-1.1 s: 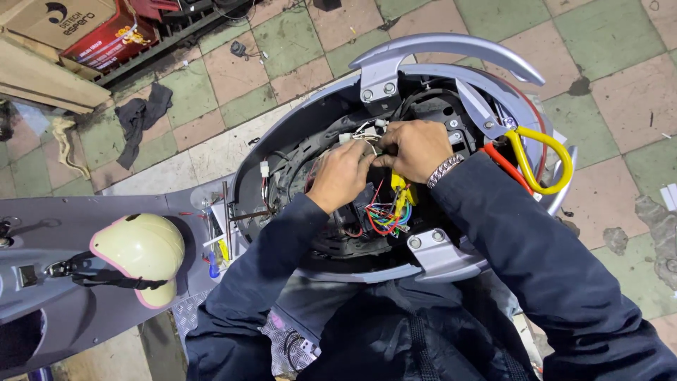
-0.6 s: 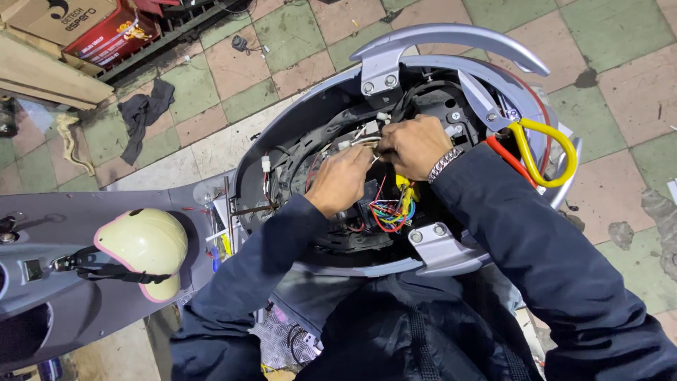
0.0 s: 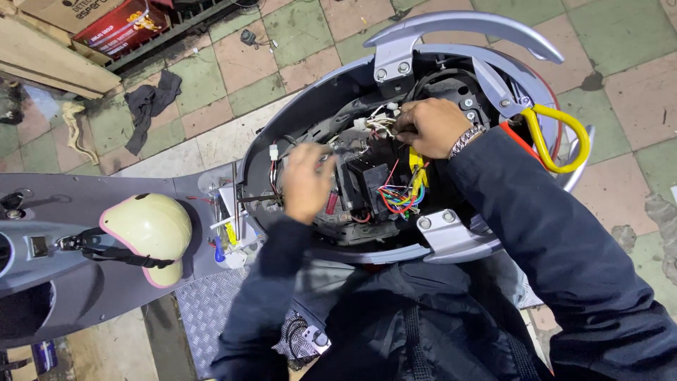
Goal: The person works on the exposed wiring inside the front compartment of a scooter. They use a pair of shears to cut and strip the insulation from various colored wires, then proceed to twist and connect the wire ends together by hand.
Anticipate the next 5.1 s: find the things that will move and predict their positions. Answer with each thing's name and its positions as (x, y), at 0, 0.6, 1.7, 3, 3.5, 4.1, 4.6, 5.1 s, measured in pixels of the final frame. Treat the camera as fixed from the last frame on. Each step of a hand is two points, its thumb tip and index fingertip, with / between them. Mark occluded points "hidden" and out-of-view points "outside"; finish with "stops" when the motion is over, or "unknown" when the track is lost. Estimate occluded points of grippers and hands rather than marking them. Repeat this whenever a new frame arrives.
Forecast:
bundle of wires with white connectors: (381, 123) (386, 112) (386, 108) (382, 117) (393, 116) (383, 119) (384, 121) (378, 122)
left hand: (332, 158)/(330, 152) (391, 132)/(391, 130) (386, 118)/(385, 118) (358, 102)/(361, 107) (395, 118)/(394, 114) (367, 139)/(362, 119) (369, 127)/(372, 121) (369, 124)/(371, 115)
right hand: (399, 137)/(401, 133) (402, 132)/(402, 128) (399, 130)/(400, 128) (397, 130)/(404, 127) (399, 125)/(403, 123) (400, 127)/(404, 123) (533, 156)/(568, 116) (513, 165)/(549, 101)

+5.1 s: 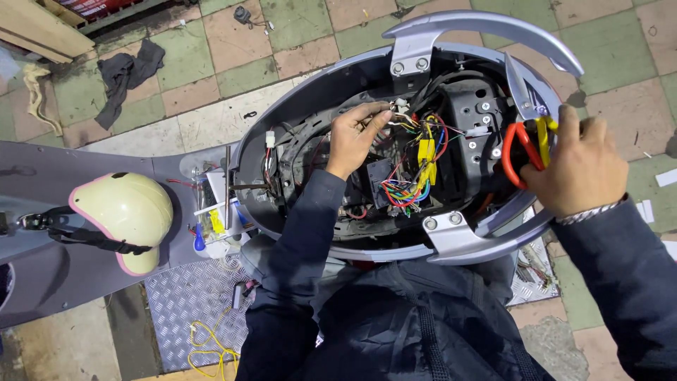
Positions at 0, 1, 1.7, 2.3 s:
shears with red and yellow handles: (533, 123) (450, 123) (534, 108) (553, 120)
left hand: (388, 116)/(390, 107) (403, 103)/(405, 101) (384, 100)/(384, 92) (371, 100)/(374, 97)
right hand: (524, 170)/(569, 111) (440, 142)/(450, 110) (512, 116)/(544, 102) (454, 152)/(447, 131)

